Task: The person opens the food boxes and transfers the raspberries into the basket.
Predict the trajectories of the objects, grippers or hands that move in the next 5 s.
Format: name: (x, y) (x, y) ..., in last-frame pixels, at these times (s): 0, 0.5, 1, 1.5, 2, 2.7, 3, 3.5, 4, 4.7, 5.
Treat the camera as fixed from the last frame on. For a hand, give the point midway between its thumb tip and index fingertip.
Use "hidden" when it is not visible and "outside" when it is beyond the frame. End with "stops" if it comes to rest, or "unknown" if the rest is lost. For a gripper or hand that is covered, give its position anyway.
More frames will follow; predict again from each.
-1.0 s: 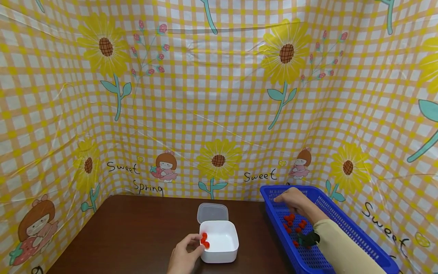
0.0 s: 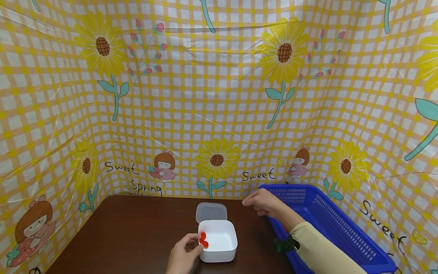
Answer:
red raspberry: (205, 244) (205, 244) (205, 244) (205, 244) (205, 244) (205, 244) (205, 244) (205, 244) (205, 244) (206, 237) (210, 227)
right hand: (254, 202) (241, 206) (230, 214) (221, 222) (218, 232) (220, 238) (221, 240) (221, 241) (221, 242) (221, 232) (222, 225)

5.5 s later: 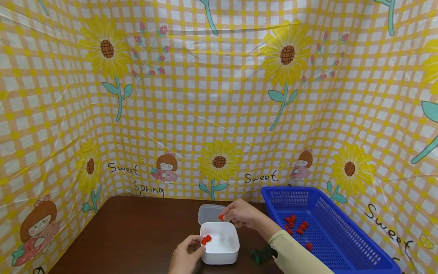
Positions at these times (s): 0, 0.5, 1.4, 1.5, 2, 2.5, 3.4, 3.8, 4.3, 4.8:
red raspberry: (222, 218) (236, 208) (264, 202) (267, 202) (280, 202) (290, 208) (294, 217) hidden hidden hidden
right hand: (233, 216) (248, 206) (275, 199) (277, 199) (290, 201) (301, 207) (303, 211) (286, 198) (265, 195) (248, 202)

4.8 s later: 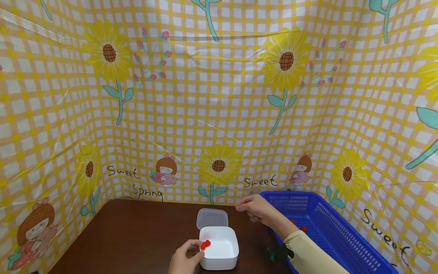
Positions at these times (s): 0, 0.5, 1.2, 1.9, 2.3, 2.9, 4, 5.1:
right hand: (247, 206) (234, 213) (221, 227) (221, 240) (220, 241) (220, 243) (223, 245) (223, 239)

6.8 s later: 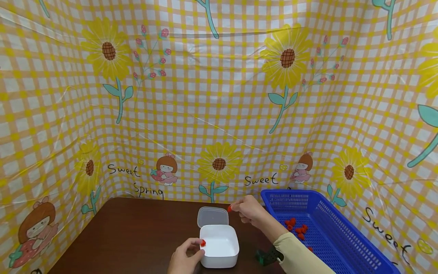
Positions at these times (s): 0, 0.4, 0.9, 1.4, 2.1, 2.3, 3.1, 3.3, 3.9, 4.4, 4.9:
red raspberry: (230, 209) (245, 203) (266, 200) (282, 205) (292, 215) (293, 220) hidden hidden hidden hidden hidden
right hand: (242, 207) (257, 201) (277, 198) (297, 204) (304, 213) (303, 212) (270, 203) (262, 205) (240, 217) (229, 223) (220, 230)

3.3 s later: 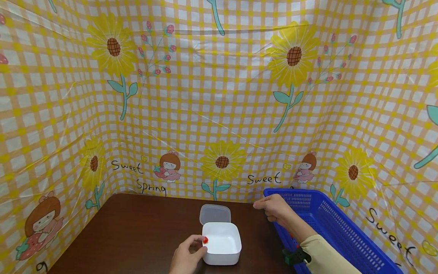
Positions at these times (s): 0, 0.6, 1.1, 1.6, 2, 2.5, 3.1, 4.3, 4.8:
red raspberry: (205, 241) (205, 241) (205, 241) (205, 241) (205, 241) (205, 241) (204, 240) (206, 237) (213, 228)
right hand: (265, 204) (243, 215) (232, 221) (223, 228) (220, 235) (218, 236) (218, 239) (222, 237) (226, 228)

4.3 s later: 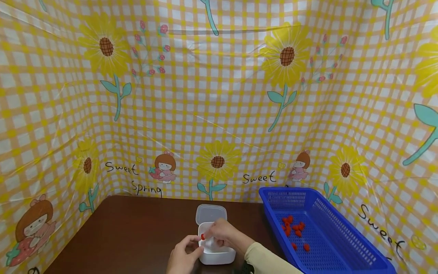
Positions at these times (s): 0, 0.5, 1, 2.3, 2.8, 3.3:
red raspberry: (203, 237) (209, 228) (220, 216) (258, 198) (274, 199) (283, 209)
right hand: (218, 236) (222, 227) (231, 216) (269, 197) (289, 198) (298, 207)

